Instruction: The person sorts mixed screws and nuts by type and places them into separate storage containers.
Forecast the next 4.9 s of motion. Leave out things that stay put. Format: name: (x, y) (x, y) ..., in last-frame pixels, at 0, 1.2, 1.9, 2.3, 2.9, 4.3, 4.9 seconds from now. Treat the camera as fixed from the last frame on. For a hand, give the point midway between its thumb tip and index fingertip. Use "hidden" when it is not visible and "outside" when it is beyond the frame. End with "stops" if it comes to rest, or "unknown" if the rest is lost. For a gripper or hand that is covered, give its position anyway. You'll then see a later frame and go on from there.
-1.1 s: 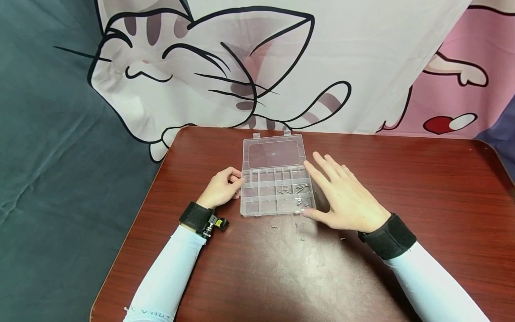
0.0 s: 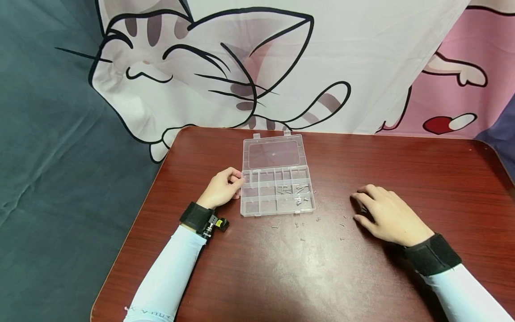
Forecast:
short silver screw: (362, 211) (363, 212) (337, 217) (307, 222) stops
right hand: (348, 206) (366, 214) (350, 206) (337, 201) (341, 205) (342, 207) (311, 194)

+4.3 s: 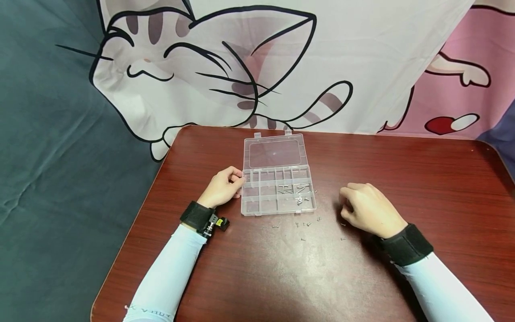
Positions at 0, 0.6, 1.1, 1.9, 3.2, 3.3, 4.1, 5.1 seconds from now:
right hand: (343, 207) (312, 194) (306, 193) (295, 197) (304, 226) (304, 226) (304, 230) (307, 222)

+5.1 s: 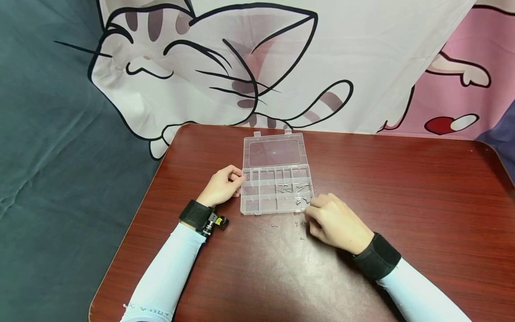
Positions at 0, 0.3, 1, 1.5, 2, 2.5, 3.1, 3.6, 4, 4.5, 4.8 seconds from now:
small thin screw: (343, 237) (343, 237) (343, 237) (343, 237) (343, 237) (343, 237) (343, 237) (342, 238) (334, 241) (326, 244) (326, 244)
right hand: (307, 222) (309, 211) (295, 195) (299, 193) (314, 203) (328, 225) (338, 240) (336, 240) (326, 243) (316, 202) (311, 193)

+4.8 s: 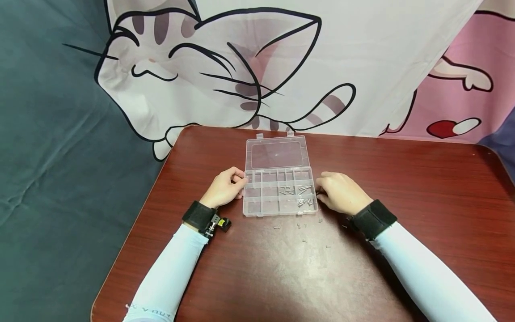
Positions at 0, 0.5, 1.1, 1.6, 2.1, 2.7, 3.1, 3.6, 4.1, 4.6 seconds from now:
clear plastic compartment box: (278, 176) (278, 176) (278, 176) (278, 176) (278, 176) (278, 176) (290, 175) (308, 174) (323, 173) (324, 174)
left hand: (240, 179) (241, 179) (241, 179) (241, 179) (240, 178) (241, 178) (251, 177) (268, 174) (280, 173) (276, 189)
right hand: (313, 195) (318, 196) (310, 195) (274, 203) (264, 204) (260, 197) (304, 183) (336, 186) (349, 184) (350, 184)

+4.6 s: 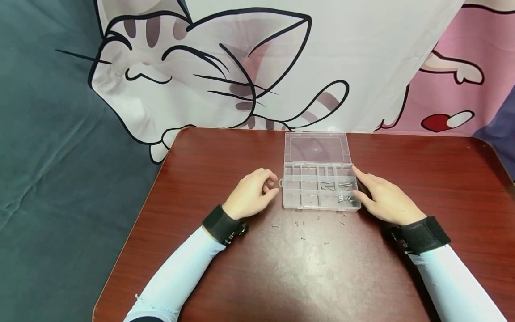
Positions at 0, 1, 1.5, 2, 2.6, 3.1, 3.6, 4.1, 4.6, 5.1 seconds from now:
left hand: (272, 188) (291, 222) (289, 220) (292, 216) (304, 189) (318, 187) (311, 195) (298, 218) (290, 227) (290, 226)
right hand: (346, 181) (351, 191) stops

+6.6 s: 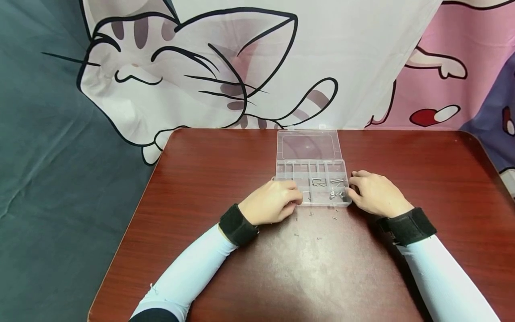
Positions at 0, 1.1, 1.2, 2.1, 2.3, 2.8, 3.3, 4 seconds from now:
left hand: (288, 204) (299, 185) (300, 185) (298, 209) (297, 214) (293, 220) stops

